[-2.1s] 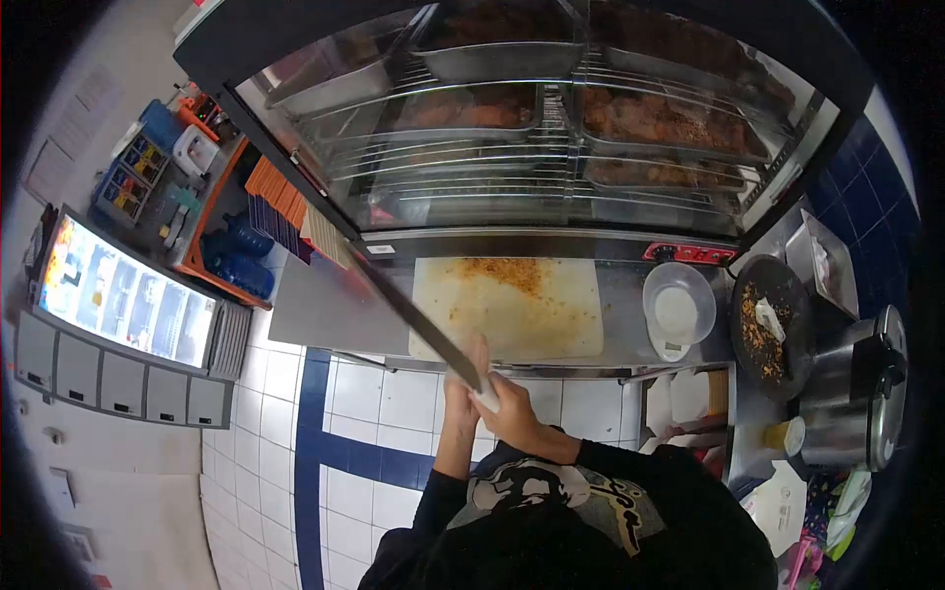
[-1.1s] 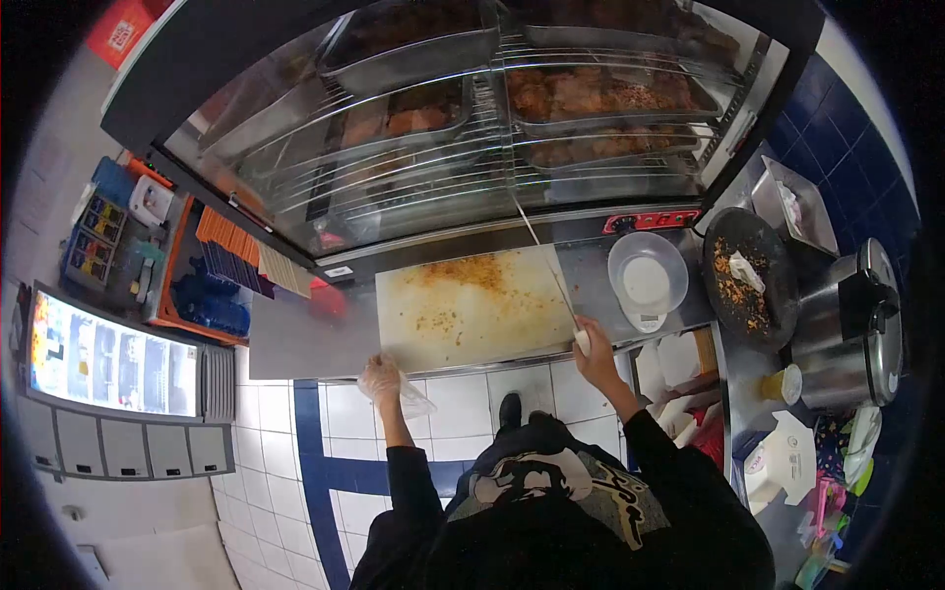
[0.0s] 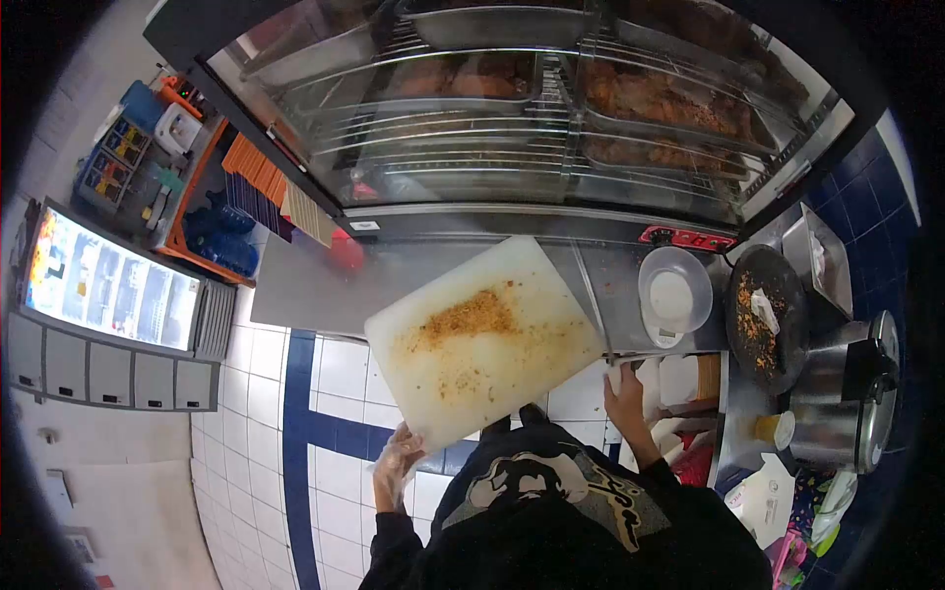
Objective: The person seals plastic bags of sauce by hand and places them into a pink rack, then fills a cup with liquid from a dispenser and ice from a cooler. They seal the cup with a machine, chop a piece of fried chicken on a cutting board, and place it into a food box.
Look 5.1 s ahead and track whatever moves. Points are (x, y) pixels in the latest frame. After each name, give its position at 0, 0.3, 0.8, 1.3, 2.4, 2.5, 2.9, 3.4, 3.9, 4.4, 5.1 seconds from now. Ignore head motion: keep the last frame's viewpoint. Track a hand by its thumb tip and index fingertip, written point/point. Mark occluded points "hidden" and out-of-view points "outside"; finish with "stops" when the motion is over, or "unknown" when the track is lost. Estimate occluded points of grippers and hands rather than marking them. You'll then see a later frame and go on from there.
white-handled kitchen knife: (596, 316) (631, 350) (641, 322) (626, 316) (343, 451) (323, 443) (216, 357) (205, 250) (212, 151) (281, 106) (363, 21)
white cutting board: (483, 341) (483, 345) (451, 431) (439, 460) (335, 465) (316, 459) (186, 386) (146, 274) (203, 174) (241, 91) (294, 37)
left hand: (418, 428)/(418, 410) (419, 414)/(430, 403) (396, 514)/(406, 510) (400, 532)/(409, 528) (339, 547)/(355, 541) (323, 542)/(337, 535) (200, 452)/(200, 452) (146, 316)/(152, 308) (176, 216)/(181, 214) (209, 132)/(212, 131) (275, 63)/(274, 65)
right hand: (606, 382)/(614, 364) (621, 414)/(629, 405) (630, 367)/(641, 367) (626, 354)/(643, 347) (387, 476)/(388, 458) (365, 466)/(365, 448) (243, 373)/(245, 359) (202, 278)/(210, 273) (205, 172)/(208, 176) (272, 120)/(274, 126) (346, 35)/(353, 34)

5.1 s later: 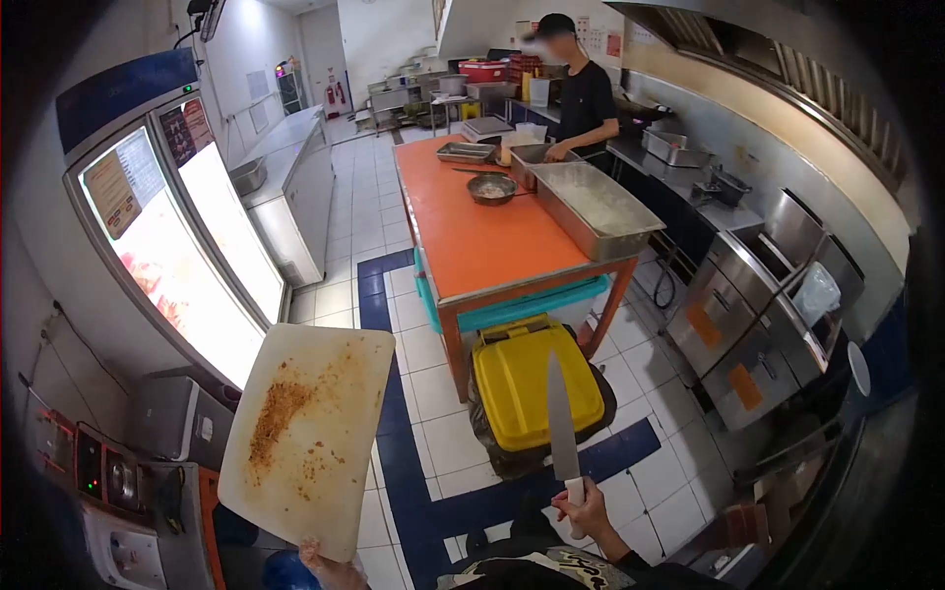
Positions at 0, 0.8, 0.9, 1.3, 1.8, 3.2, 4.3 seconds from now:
white-handled kitchen knife: (563, 434) (458, 419) (474, 455) (517, 469) (548, 416) (563, 404) (567, 411)
white cutting board: (307, 434) (389, 511) (411, 518) (503, 462) (525, 413) (519, 427) (526, 439)
left hand: (321, 542)/(311, 535) outside outside (514, 523)/(513, 521) (535, 448)/(518, 435) (525, 458)/(507, 447) (526, 473)/(512, 463)
right hand: (557, 495)/(566, 483) (548, 408)/(533, 392) (555, 438)/(537, 424) (578, 463)/(565, 456) (580, 430)/(575, 421) (584, 405)/(584, 411) (594, 428)/(583, 416)

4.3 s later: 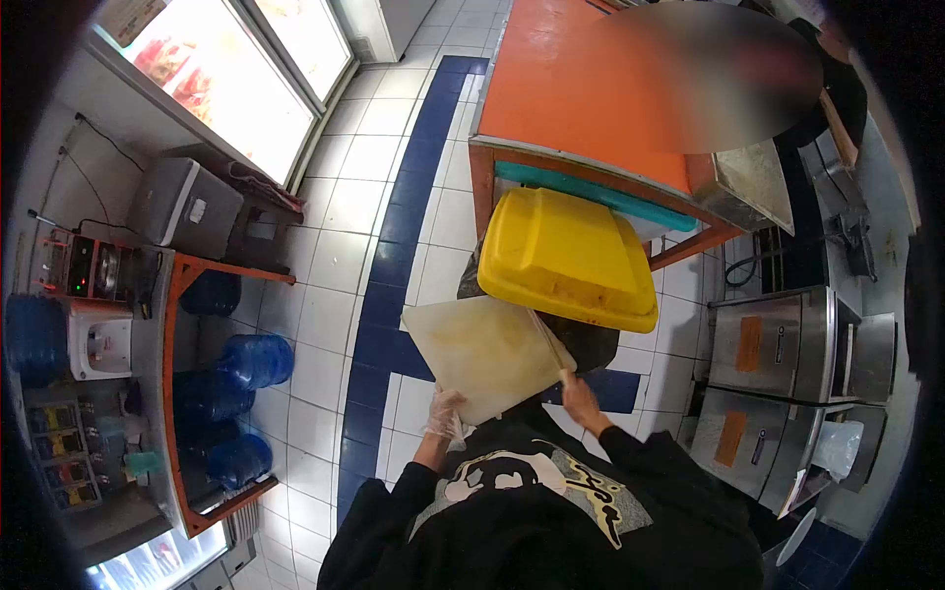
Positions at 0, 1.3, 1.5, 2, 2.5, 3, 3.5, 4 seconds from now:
white-handled kitchen knife: (551, 347) (561, 372) (594, 371) (604, 359) (467, 474) (357, 546) (292, 573) outside
white cutting board: (486, 353) (456, 348) (448, 324) (433, 308) (380, 322) (399, 445) (361, 567) outside
left hand: (459, 391)/(456, 369) (427, 385)/(419, 353) (425, 358)/(418, 325) (391, 341)/(394, 317) (311, 352)/(322, 326) (323, 501)/(353, 488) outside outside
right hand: (565, 386)/(562, 364) (590, 402)/(579, 402) (613, 409)/(609, 400) (605, 382)/(612, 367) (451, 492)/(464, 493) (348, 553)/(349, 550) (290, 564)/(290, 560) outside

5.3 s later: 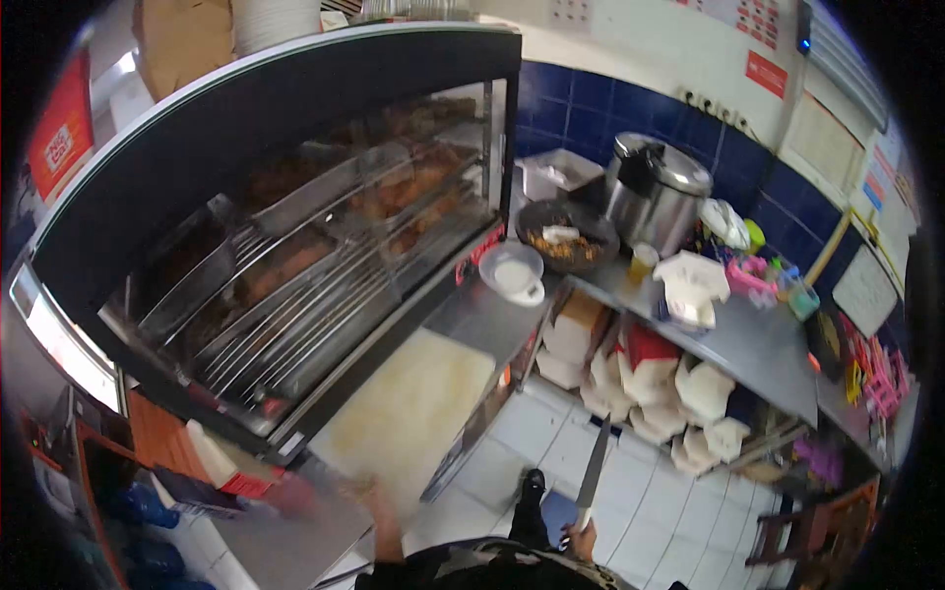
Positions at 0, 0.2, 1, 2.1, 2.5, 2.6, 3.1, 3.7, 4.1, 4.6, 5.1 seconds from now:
white-handled kitchen knife: (592, 475) (596, 407) (581, 286) (579, 267) (462, 327) (435, 356) (402, 407) (405, 412) (412, 417) (399, 414) (395, 436)
piece of fried chicken: hidden hidden hidden (506, 116) (402, 397) (410, 395) (408, 405) stops
sliding glass door of food warmer: (406, 199) (406, 199) (388, 191) (324, 272) stops
left hand: (370, 469)/(344, 465) (415, 378)/(380, 364) (508, 172)/(501, 164) (495, 135)/(500, 111) (413, 390)/(397, 389) (414, 393)/(395, 390) (384, 428)/(374, 426) (377, 390)/(367, 386) (381, 401)/(359, 397) (362, 391)/(340, 391) (360, 408)/(342, 410)
right hand: (567, 520)/(576, 510) (585, 456)/(596, 447) (601, 328)/(605, 327) (593, 312)/(593, 310) (522, 337)/(516, 326) (494, 356)/(487, 345) (457, 391)/(454, 381) (448, 408)/(445, 394) (452, 406)/(452, 397) (437, 410)/(438, 398) (437, 430)/(436, 418)

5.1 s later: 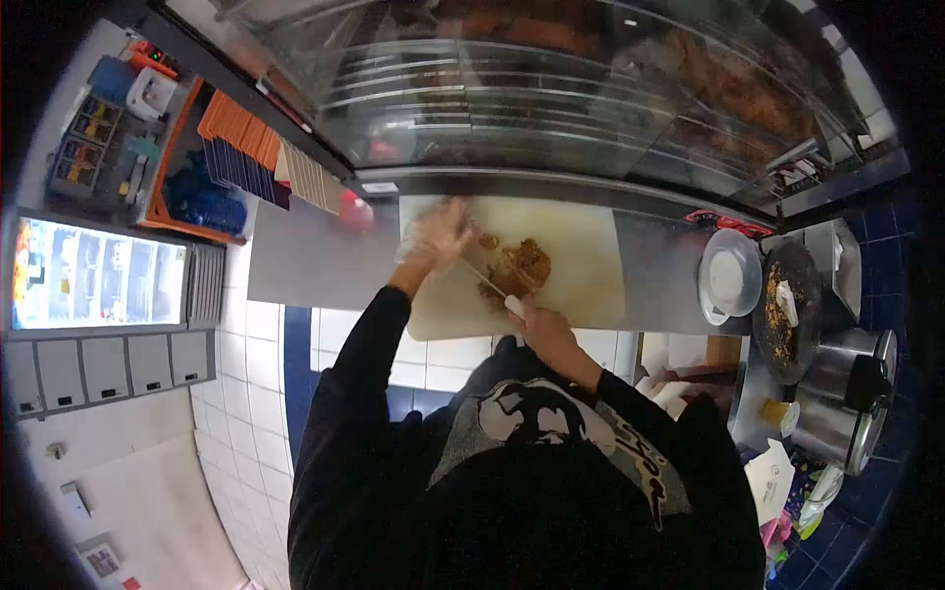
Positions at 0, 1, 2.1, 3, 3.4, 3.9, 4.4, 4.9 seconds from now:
white-handled kitchen knife: (480, 276) (544, 264) (548, 263) (548, 245) (599, 254) (558, 213) (548, 218) (548, 218)
piece of fried chicken: (515, 271) (515, 271) (515, 271) (515, 271) (515, 271) (530, 278) (534, 275) (522, 281)
sliding glass door of food warmer: (576, 86) (576, 86) (576, 86) (576, 86) (576, 86) (576, 86) (591, 50) (728, 118)
left hand: (477, 222)/(462, 204) (539, 206)/(531, 198) (544, 228)/(529, 220) (478, 237)/(467, 201) (494, 258)/(500, 233) (510, 316)/(572, 262) (515, 305)/(565, 263) (507, 310)/(550, 283)
right hand: (516, 314)/(529, 301) (579, 305)/(593, 291) (590, 287)/(600, 275) (601, 294)/(610, 278) (648, 309)/(658, 294) (623, 246)/(626, 227) (679, 190)/(689, 179) (817, 166)/(839, 176)

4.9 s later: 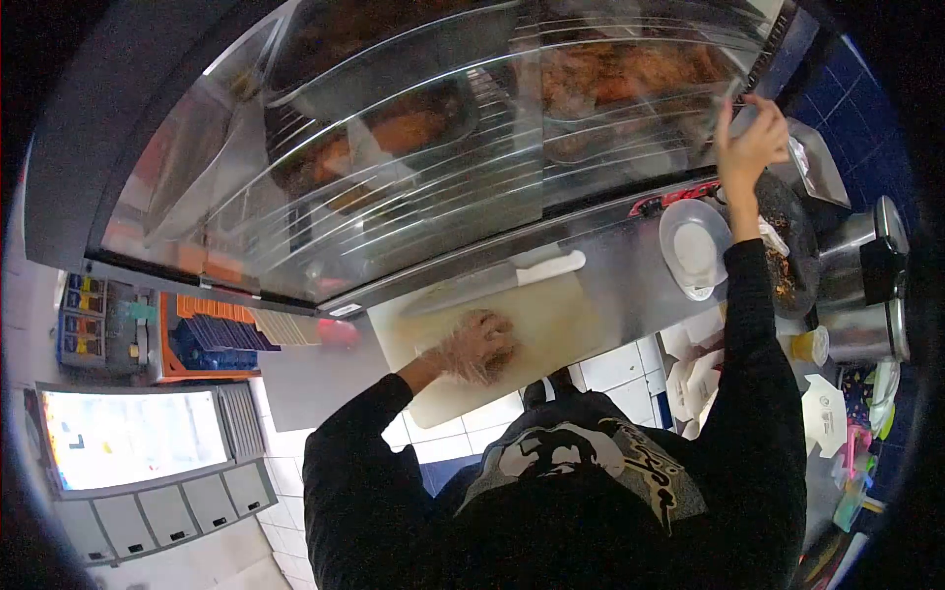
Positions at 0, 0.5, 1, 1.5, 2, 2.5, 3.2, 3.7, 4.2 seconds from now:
white-handled kitchen knife: (498, 279) (498, 279) (498, 279) (502, 283) (507, 370) (534, 398) (787, 495) (795, 465) (601, 378)
piece of fried chicken: (493, 348) (475, 364) (470, 355) (465, 355) (470, 352) (513, 354) (810, 457) (799, 440) (799, 440)
sliding glass door of food warmer: (613, 103) (654, 107) (640, 128) stops
left hand: (490, 378)/(518, 340) (490, 381)/(491, 344) (482, 371)/(486, 341) (484, 370)/(472, 331) (489, 365)/(468, 330) (542, 366)/(524, 335) (822, 477)/(838, 452) (800, 423)/(798, 400) (425, 492)/(434, 485)
right hand: (722, 96)/(749, 91) (775, 96)/(810, 97) (707, 283)/(736, 265) (559, 289)/(554, 278) (548, 420)/(541, 401) (566, 439)/(561, 419) (768, 527)/(775, 515) (773, 506)/(787, 494) (662, 434)/(661, 409)

